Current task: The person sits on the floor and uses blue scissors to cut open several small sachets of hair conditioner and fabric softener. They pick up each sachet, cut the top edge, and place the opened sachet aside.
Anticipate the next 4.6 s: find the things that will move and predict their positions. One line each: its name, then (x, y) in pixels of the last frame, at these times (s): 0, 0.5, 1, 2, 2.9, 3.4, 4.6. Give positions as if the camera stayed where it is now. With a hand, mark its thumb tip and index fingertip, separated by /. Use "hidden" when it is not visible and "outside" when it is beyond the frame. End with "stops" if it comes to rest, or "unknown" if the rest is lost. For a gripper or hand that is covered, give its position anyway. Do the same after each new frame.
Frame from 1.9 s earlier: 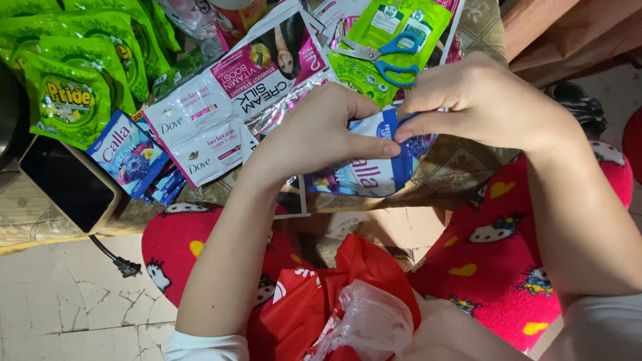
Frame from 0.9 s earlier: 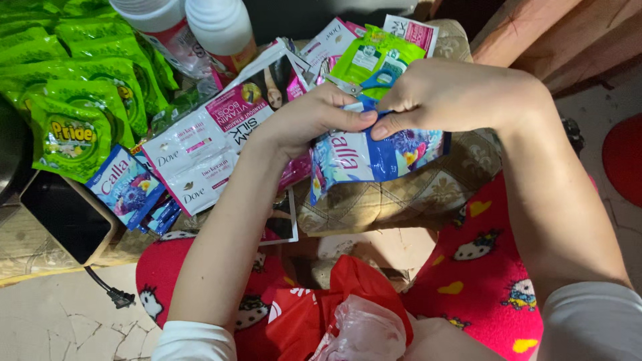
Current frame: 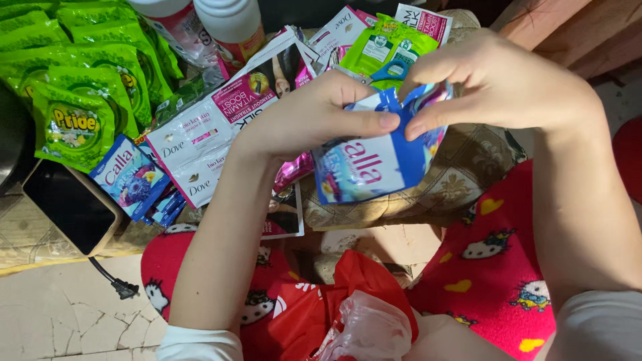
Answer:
blue Calla fabric softener sachet strip: (386, 150) (365, 33) (366, 166) (332, 82) (329, 137) (323, 132) (343, 136)
blue-handled scissors: (388, 71) hidden hidden (441, 32) (476, 73) (443, 137) (426, 134)
left hand: (388, 130)/(377, 143) (411, 79)/(397, 73) (376, 167)/(360, 155) (348, 109)/(331, 51) (334, 135)/(342, 46) (333, 138)/(332, 20) (354, 140)/(360, 18)
right hand: (414, 134)/(408, 106) (409, 21)/(391, 12) (388, 109)/(384, 84) (424, 54)/(425, 24) (466, 103)/(459, 66) (453, 154)/(429, 129) (437, 153)/(409, 128)

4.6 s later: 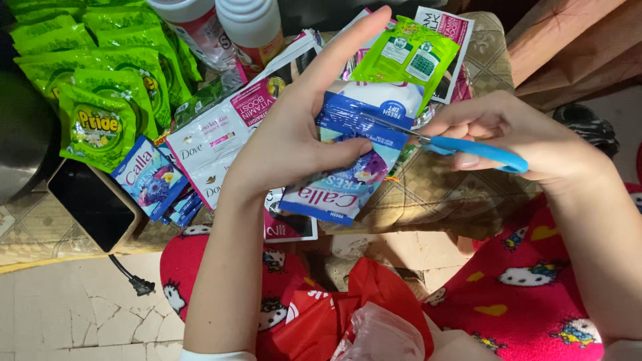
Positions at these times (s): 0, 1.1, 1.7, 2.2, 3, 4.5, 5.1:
blue Calla fabric softener sachet strip: (356, 148) (370, 149) (364, 153) (349, 155) (343, 159) (345, 158) (329, 164)
blue-handled scissors: (443, 144) (443, 151) (441, 158) (431, 153) (424, 156) (416, 152) (425, 175)
left hand: (367, 152)/(379, 23) (377, 161)/(387, 8) (376, 164)/(382, 5) (365, 158)/(350, 3) (360, 163)/(360, 1) (355, 138)/(363, 103) (344, 150)/(352, 113)
right hand: (455, 165)/(424, 137) (459, 186)/(436, 138) (458, 193)/(436, 140) (441, 177)/(420, 154) (432, 183)/(414, 150) (440, 175)/(399, 161) (443, 193)/(410, 182)

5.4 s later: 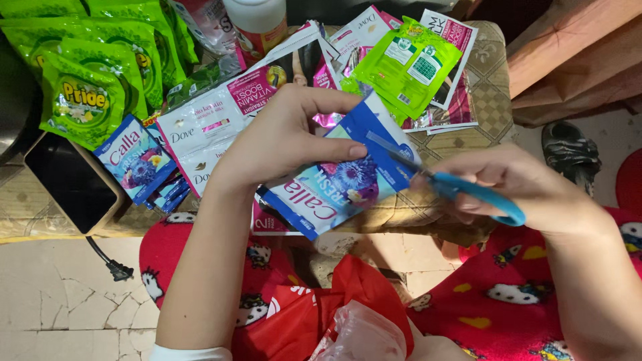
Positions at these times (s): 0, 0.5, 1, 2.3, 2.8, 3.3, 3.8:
blue Calla fabric softener sachet strip: (343, 166) (366, 173) (362, 170) (368, 156) (354, 171) (390, 144) (390, 169)
blue-handled scissors: (441, 180) (442, 179) (434, 172) (429, 153) (420, 157) (455, 157) (457, 200)
left hand: (360, 156)/(373, 116) (380, 169)/(389, 124) (376, 166)/(384, 111) (385, 142)/(350, 131) (380, 155)/(353, 148) (399, 125)/(372, 112) (400, 148)/(399, 102)
right hand: (466, 207)/(429, 179) (467, 207)/(417, 167) (453, 203)/(416, 160) (456, 180)/(404, 149) (452, 191)/(404, 151) (499, 196)/(413, 128) (468, 230)/(423, 159)

